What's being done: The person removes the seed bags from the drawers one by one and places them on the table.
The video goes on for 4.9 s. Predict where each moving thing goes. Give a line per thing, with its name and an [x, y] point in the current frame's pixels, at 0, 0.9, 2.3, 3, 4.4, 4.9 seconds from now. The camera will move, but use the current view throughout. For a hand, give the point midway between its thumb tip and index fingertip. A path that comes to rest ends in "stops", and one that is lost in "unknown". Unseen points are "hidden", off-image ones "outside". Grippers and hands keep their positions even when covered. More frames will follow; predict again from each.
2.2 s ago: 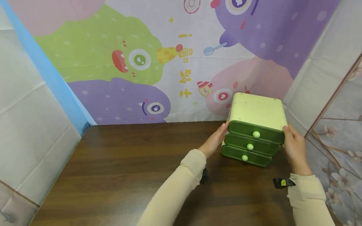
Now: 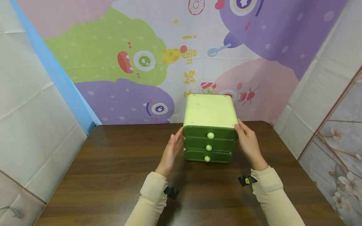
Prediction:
light green three-drawer cabinet: [210, 120] [194, 122] stops
dark green drawer with round knob: [210, 133] [195, 136] [195, 136] [194, 137] [195, 137] [196, 142]
left hand: [177, 130] [164, 133] [165, 122] [168, 119] stops
right hand: [232, 120] [217, 121] [218, 121] [203, 133] [190, 140] [191, 145]

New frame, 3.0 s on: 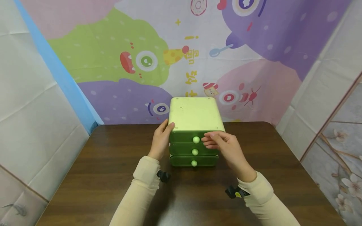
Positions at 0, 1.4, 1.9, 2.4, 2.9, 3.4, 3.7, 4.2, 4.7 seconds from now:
dark green drawer with round knob: [196, 137] [196, 138] [197, 142] [199, 147] [200, 153] [200, 155] [199, 157] [199, 157] [200, 162]
right hand: [204, 133] [192, 140] [192, 145] [194, 154] [195, 163] [195, 170] [195, 173] [195, 174] [193, 179]

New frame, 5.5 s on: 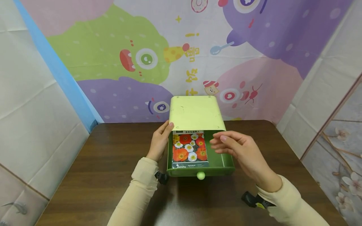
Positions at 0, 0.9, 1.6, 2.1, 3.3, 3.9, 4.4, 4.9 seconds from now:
right hand: [213, 136] [194, 142] [191, 147] [194, 143] [201, 137] [197, 146] [199, 142] [204, 142]

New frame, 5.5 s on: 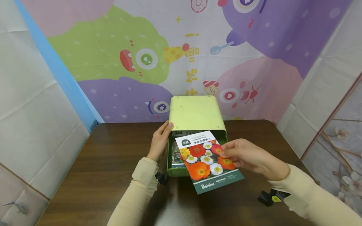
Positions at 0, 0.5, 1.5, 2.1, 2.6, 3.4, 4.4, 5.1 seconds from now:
orange and white poppy seed packet: [208, 160] [229, 127] [240, 122] [236, 135] [235, 142] [235, 145] stops
right hand: [214, 151] [236, 126] [247, 124] [240, 136] [237, 141] [239, 145] [239, 135] [230, 117]

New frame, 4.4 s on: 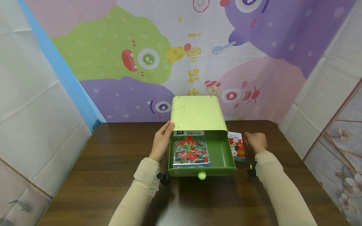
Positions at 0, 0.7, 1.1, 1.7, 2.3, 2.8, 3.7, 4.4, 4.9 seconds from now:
right hand: [241, 136] [232, 117] [216, 126] [195, 148] [192, 150] unknown

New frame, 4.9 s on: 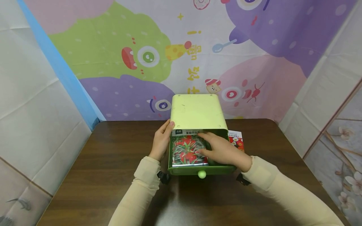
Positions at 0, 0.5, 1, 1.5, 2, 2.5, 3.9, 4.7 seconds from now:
red balsam flower seed packet: [189, 149] [190, 149] [190, 148] [191, 148] [194, 146] [200, 146] [223, 129] [256, 115]
right hand: [195, 141] [200, 136] [201, 139] [200, 142] [205, 138] [209, 141] [232, 128] [262, 117]

